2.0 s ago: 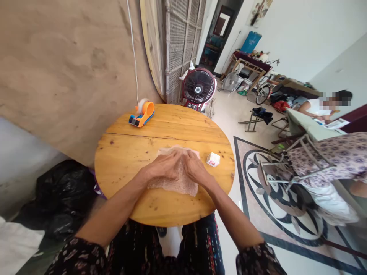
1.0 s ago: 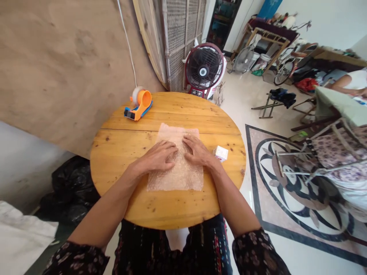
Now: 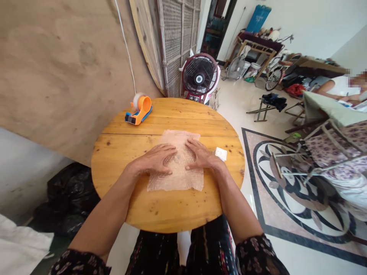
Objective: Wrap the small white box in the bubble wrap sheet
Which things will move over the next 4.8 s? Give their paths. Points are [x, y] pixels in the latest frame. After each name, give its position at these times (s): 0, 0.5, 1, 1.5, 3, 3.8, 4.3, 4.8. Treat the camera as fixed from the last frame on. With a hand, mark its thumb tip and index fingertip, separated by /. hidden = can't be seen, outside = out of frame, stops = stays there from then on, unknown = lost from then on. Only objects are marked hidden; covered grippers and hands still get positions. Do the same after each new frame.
small white box: [221, 154] [221, 154] [221, 154] [221, 154] [221, 154] [219, 156] [225, 155] [166, 173]
right hand: [185, 170]/[184, 143] [184, 164]/[186, 144] [187, 170]/[185, 147] [191, 172]/[186, 147] [188, 161]/[185, 146] [220, 162]/[221, 146] [218, 162]/[220, 152] [167, 187]/[166, 171]

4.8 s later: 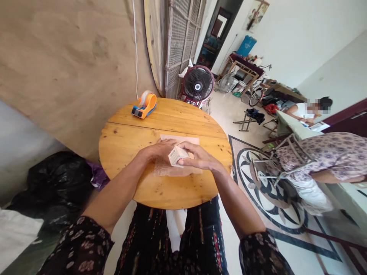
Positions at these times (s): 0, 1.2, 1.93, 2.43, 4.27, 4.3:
left hand: [176, 164]/[183, 151] [173, 166]/[181, 143] [173, 165]/[183, 144] [173, 164]/[181, 147] [181, 157]/[182, 149] [181, 157]/[181, 150]
right hand: [181, 165]/[178, 155] [180, 159]/[179, 151] [180, 158]/[178, 149] [178, 157]/[178, 146] [185, 180]/[185, 162] [185, 182]/[184, 163]

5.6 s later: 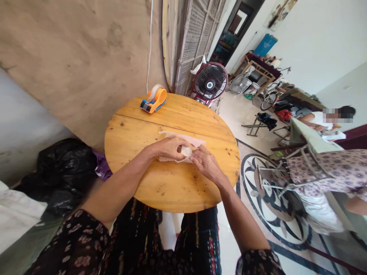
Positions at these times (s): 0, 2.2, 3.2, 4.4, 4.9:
left hand: [183, 156]/[190, 152] [183, 147]/[183, 147] [186, 148]/[183, 150] [187, 147]/[184, 145] [179, 151]/[174, 152]
right hand: [192, 158]/[189, 158] [192, 146]/[193, 149] [196, 149]/[194, 149] [187, 156]/[184, 155] [186, 157]/[185, 154]

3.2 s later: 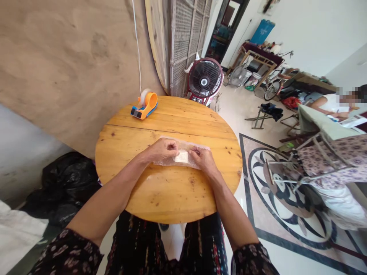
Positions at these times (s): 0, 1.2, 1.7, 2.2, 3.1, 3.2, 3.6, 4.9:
left hand: [178, 153]/[176, 154] [178, 152]/[176, 149] [171, 156]/[167, 158] unknown
right hand: [191, 152]/[189, 152] [180, 161]/[178, 159] [180, 162]/[179, 159] [179, 162]/[179, 159] [180, 162]/[178, 159] [180, 162]/[177, 158] [180, 161]/[178, 154] [192, 156]/[189, 156]

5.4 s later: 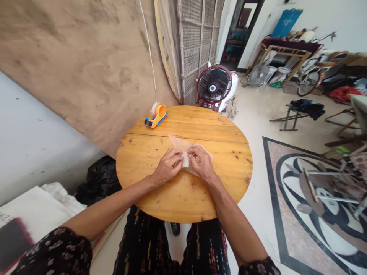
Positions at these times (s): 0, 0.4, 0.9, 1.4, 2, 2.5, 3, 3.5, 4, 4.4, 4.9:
pinkish bubble wrap sheet: [186, 154] [190, 153] [190, 158] [194, 160] stops
left hand: [181, 161]/[184, 161] [181, 161]/[186, 162] [182, 164]/[188, 164] [182, 164]/[190, 164] [183, 164]/[189, 165] [182, 165]/[190, 164] [185, 167]/[190, 165] stops
right hand: [192, 155]/[187, 154] [195, 153]/[188, 147] [199, 162]/[194, 161] [201, 169]/[209, 167] [201, 168]/[208, 164] [207, 167]/[211, 169] [201, 164]/[204, 162] [208, 164]/[206, 165] [202, 166]/[204, 169] [205, 163]/[206, 171] [202, 164]/[206, 164]

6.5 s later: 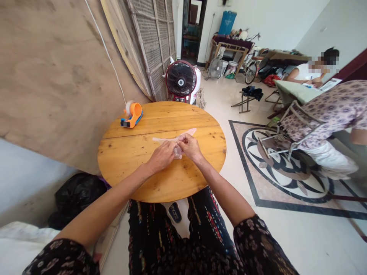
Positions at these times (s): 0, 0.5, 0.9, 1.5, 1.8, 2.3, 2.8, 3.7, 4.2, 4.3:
left hand: [172, 152]/[176, 149] [171, 152]/[175, 144] [174, 152]/[170, 141] [172, 152]/[171, 147] [172, 153]/[171, 150] [172, 153]/[173, 153] [171, 153]/[172, 154] [168, 129]/[170, 132] [174, 131]/[174, 130] [173, 130]/[174, 131]
right hand: [178, 142]/[180, 142] [175, 145]/[174, 144] [178, 148]/[170, 142] [182, 149]/[175, 143] [180, 151]/[174, 149] [177, 150]/[175, 152] [174, 154]/[170, 152] [174, 155]/[173, 154] stops

